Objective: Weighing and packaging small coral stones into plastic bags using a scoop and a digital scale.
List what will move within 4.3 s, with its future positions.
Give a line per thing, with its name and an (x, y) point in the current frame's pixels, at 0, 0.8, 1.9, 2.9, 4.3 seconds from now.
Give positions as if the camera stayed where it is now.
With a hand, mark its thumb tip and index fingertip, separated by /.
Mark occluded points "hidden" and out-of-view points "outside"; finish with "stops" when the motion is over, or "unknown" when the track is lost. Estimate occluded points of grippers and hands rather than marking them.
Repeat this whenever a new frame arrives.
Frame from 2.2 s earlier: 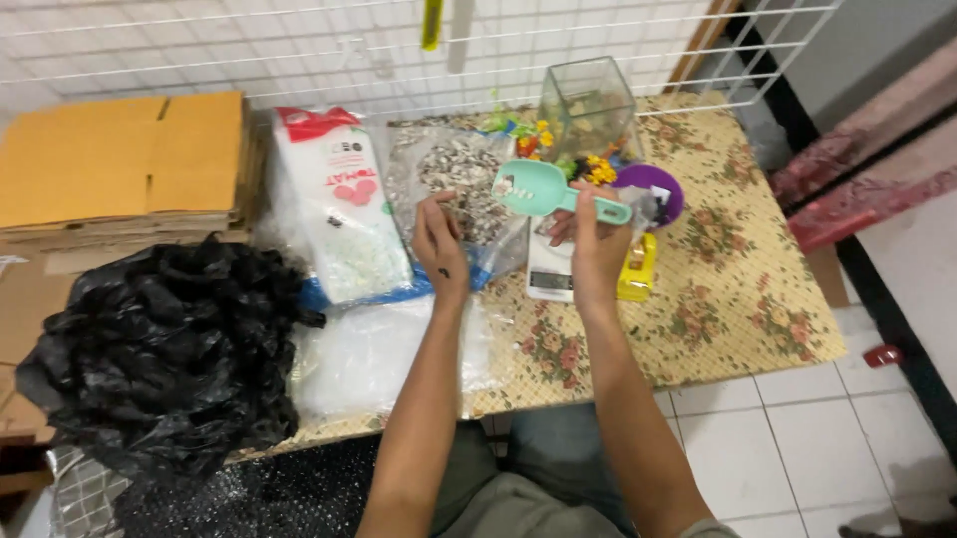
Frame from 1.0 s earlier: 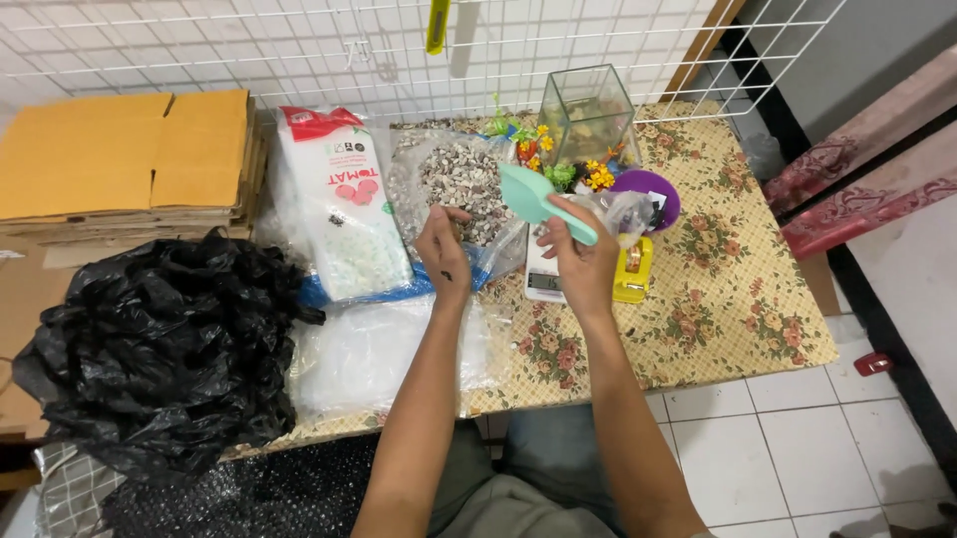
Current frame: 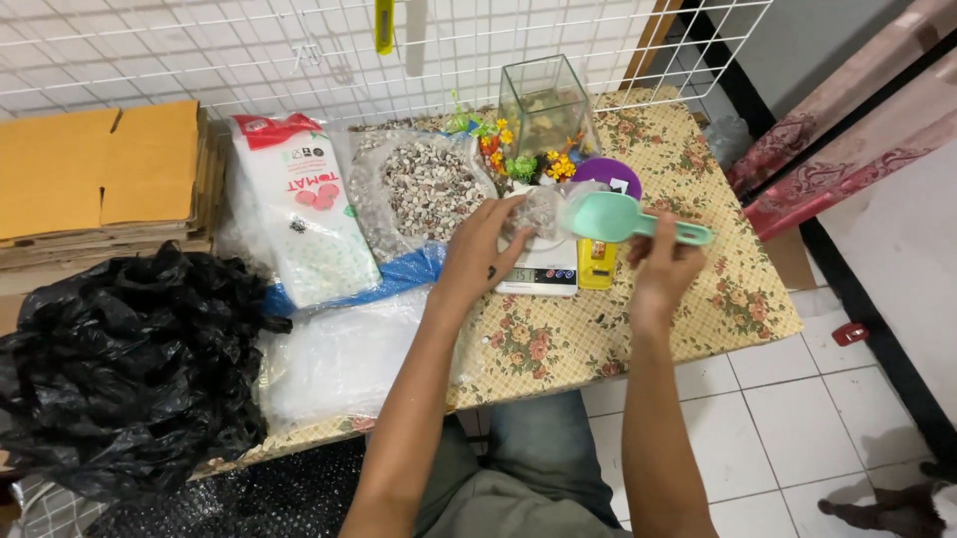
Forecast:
mint green plastic scoop: (625, 220) (588, 219) (623, 217) (607, 224) (649, 227)
small clear bag of coral stones: (547, 214) (568, 196) (556, 200) (537, 203) (537, 203)
left hand: (529, 232)/(526, 202) (528, 224)/(531, 184) (524, 227)/(524, 185) (488, 214)/(495, 200) (483, 215)/(493, 202)
right hand: (669, 214)/(645, 214) (613, 214)/(600, 215) (664, 218)/(641, 219) (631, 228)/(622, 218) (699, 248)/(677, 229)

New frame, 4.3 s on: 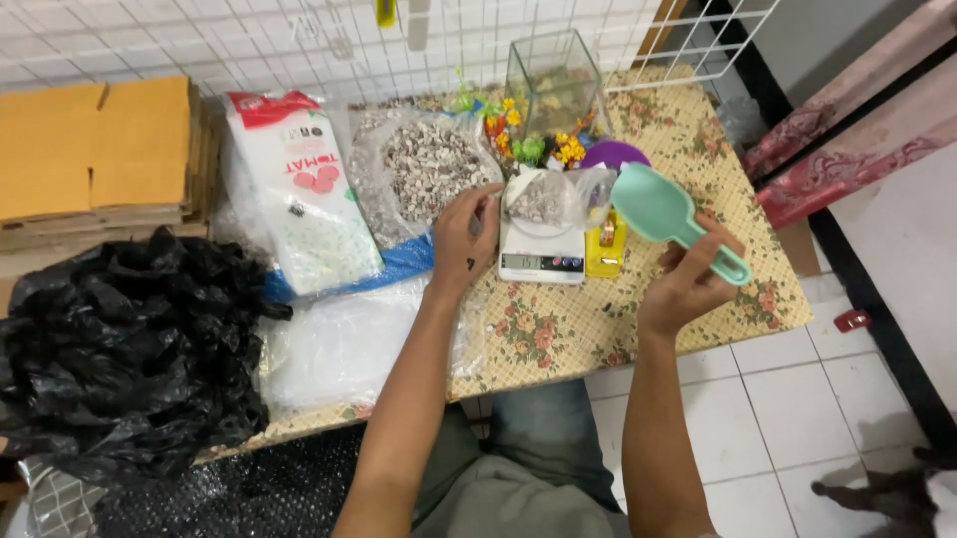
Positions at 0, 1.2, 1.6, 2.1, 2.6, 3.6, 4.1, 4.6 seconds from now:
mint green plastic scoop: (668, 215) (554, 206) (692, 209) (604, 212) (588, 209) (647, 188) (579, 183) (565, 183)
left hand: (492, 199)/(503, 186) (393, 189)/(441, 200) (503, 200)/(509, 201) (524, 223)/(540, 190) (531, 219)/(536, 200) (438, 194)/(470, 195) (403, 198)/(449, 203) (400, 197)/(449, 205)
right hand: (720, 238)/(698, 218) (582, 215)/(574, 207) (748, 223)/(718, 218) (634, 206)/(620, 207) (624, 209)/(606, 206) (704, 193)/(675, 192) (626, 181)/(602, 181) (611, 184)/(590, 182)

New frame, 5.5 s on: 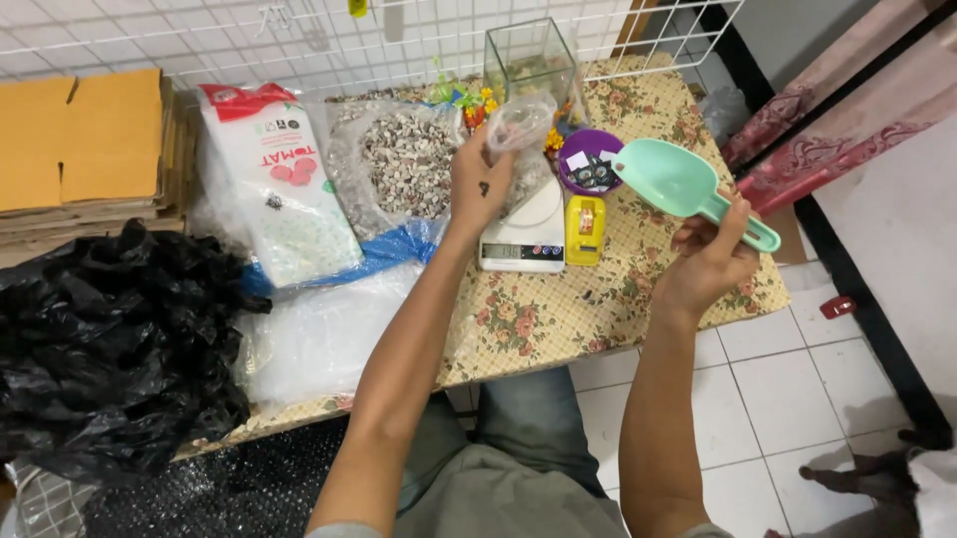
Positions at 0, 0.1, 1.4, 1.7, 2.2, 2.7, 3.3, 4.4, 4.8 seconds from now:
mint green plastic scoop: (686, 188) (680, 190) (632, 182) (550, 175) (467, 169) (486, 237) (419, 191) (314, 87) (323, 84)
small clear bag of coral stones: (519, 143) (524, 134) (557, 173) stops
left hand: (521, 151)/(519, 129) (524, 142)/(522, 123) (433, 186)/(444, 169) (385, 184)/(392, 169) (331, 206)/(339, 195) (467, 205)/(499, 189) (398, 190)/(399, 169) (353, 197)/(312, 161) (414, 188)/(414, 162)
right hand: (745, 205)/(718, 198) (737, 205)/(709, 200) (690, 194)/(664, 186) (600, 180)/(581, 177) (476, 175)/(470, 162) (525, 188)/(507, 214) (410, 248)/(447, 164) (335, 144)/(346, 77) (540, 197)/(535, 188)

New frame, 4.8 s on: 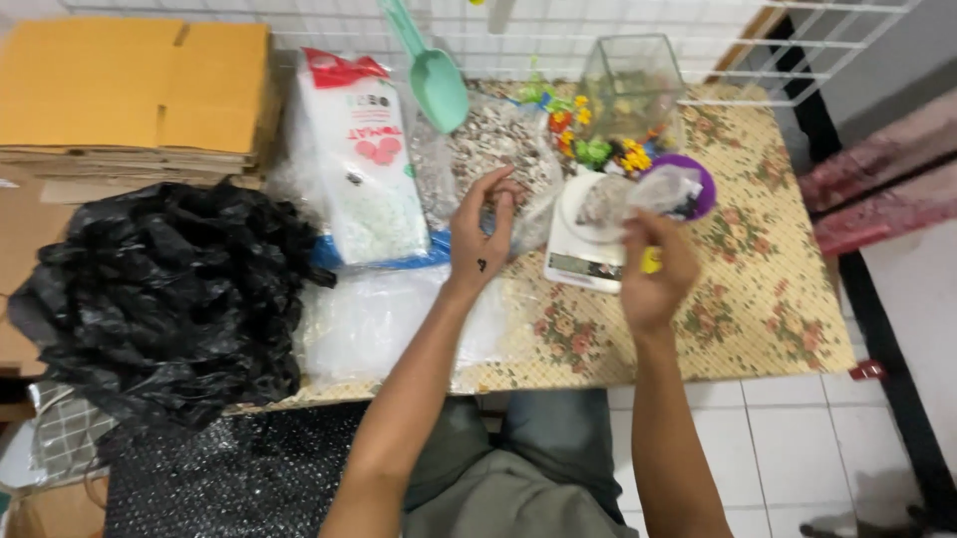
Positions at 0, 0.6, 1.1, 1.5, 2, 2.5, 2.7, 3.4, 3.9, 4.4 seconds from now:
small clear bag of coral stones: (632, 197) (600, 182) (531, 149) (548, 162) (541, 190) (559, 206) (543, 232) (538, 220) (534, 225) (538, 230)
left hand: (507, 193)/(513, 167) (604, 242)/(585, 186) (524, 165)/(529, 181) (538, 171)/(537, 181) (533, 168)/(515, 140) (527, 122)/(534, 114) (554, 183)/(564, 166) (532, 187)/(518, 178) (463, 165)/(461, 162) (490, 171)/(493, 159)
right hand: (636, 223)/(634, 214) (623, 182)/(628, 171) (568, 155)/(572, 131) (559, 168)/(556, 172) (555, 180)/(551, 189) (581, 184)/(567, 194) (544, 208)/(537, 217) (542, 201)/(537, 216) (547, 218)/(550, 226) (545, 222)/(540, 225)

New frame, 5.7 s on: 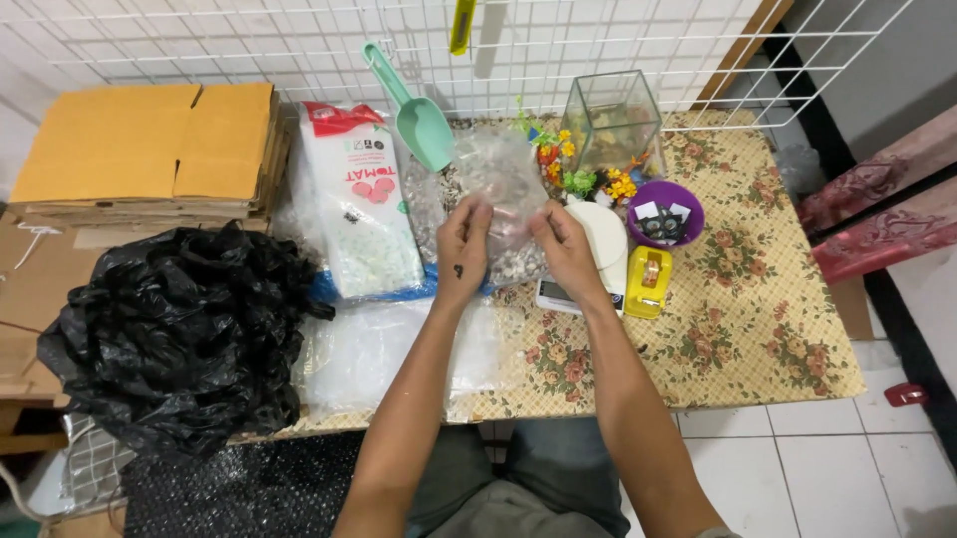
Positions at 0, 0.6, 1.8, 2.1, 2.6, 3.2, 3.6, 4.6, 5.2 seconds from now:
small clear bag of coral stones: (505, 214) (538, 202) (537, 250) (540, 262) (527, 225) (540, 219) (527, 209) (520, 221) (540, 222)
left hand: (485, 204)/(498, 202) (512, 218)/(509, 208) (514, 242)/(526, 238) (512, 249)/(524, 248) (503, 221)/(513, 215) (493, 217)/(513, 211) (490, 214)/(500, 214) (487, 218)/(498, 212) (504, 261)/(521, 217)
right hand: (532, 216)/(528, 231) (556, 199)/(543, 209) (644, 170)/(645, 145) (590, 204)/(577, 183) (593, 182)/(558, 193) (630, 187)/(627, 171) (535, 213)/(530, 209) (530, 215)/(524, 205) (560, 209)/(549, 197)

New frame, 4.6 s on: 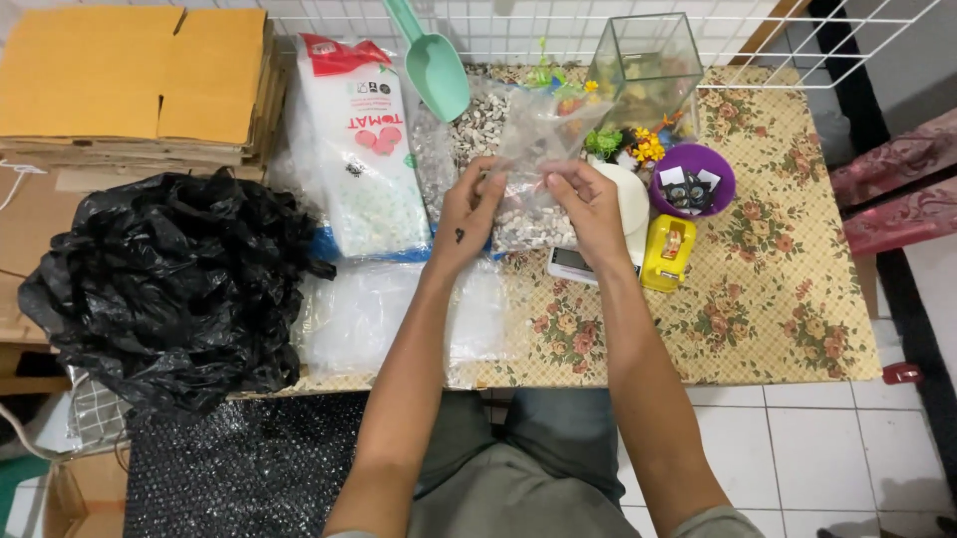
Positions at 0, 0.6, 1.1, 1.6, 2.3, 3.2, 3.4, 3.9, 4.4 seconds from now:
small clear bag of coral stones: (535, 182) (556, 184) (526, 176) (534, 173) (540, 188) (535, 206) (548, 197) (518, 173) (529, 194)
left hand: (501, 177)/(513, 171) (516, 225)/(536, 177) (517, 179)/(506, 179) (537, 195)/(535, 180) (520, 203)/(534, 182) (512, 195)/(529, 174) (509, 214)/(537, 177) (509, 179)/(499, 164) (532, 187)/(514, 155)
right hand: (547, 176)/(541, 165) (579, 170)/(567, 157) (573, 179)/(542, 165) (557, 174)/(551, 169) (560, 171)/(560, 171) (550, 186)/(543, 177) (573, 184)/(557, 162) (532, 193)/(539, 157) (556, 177)/(554, 166)

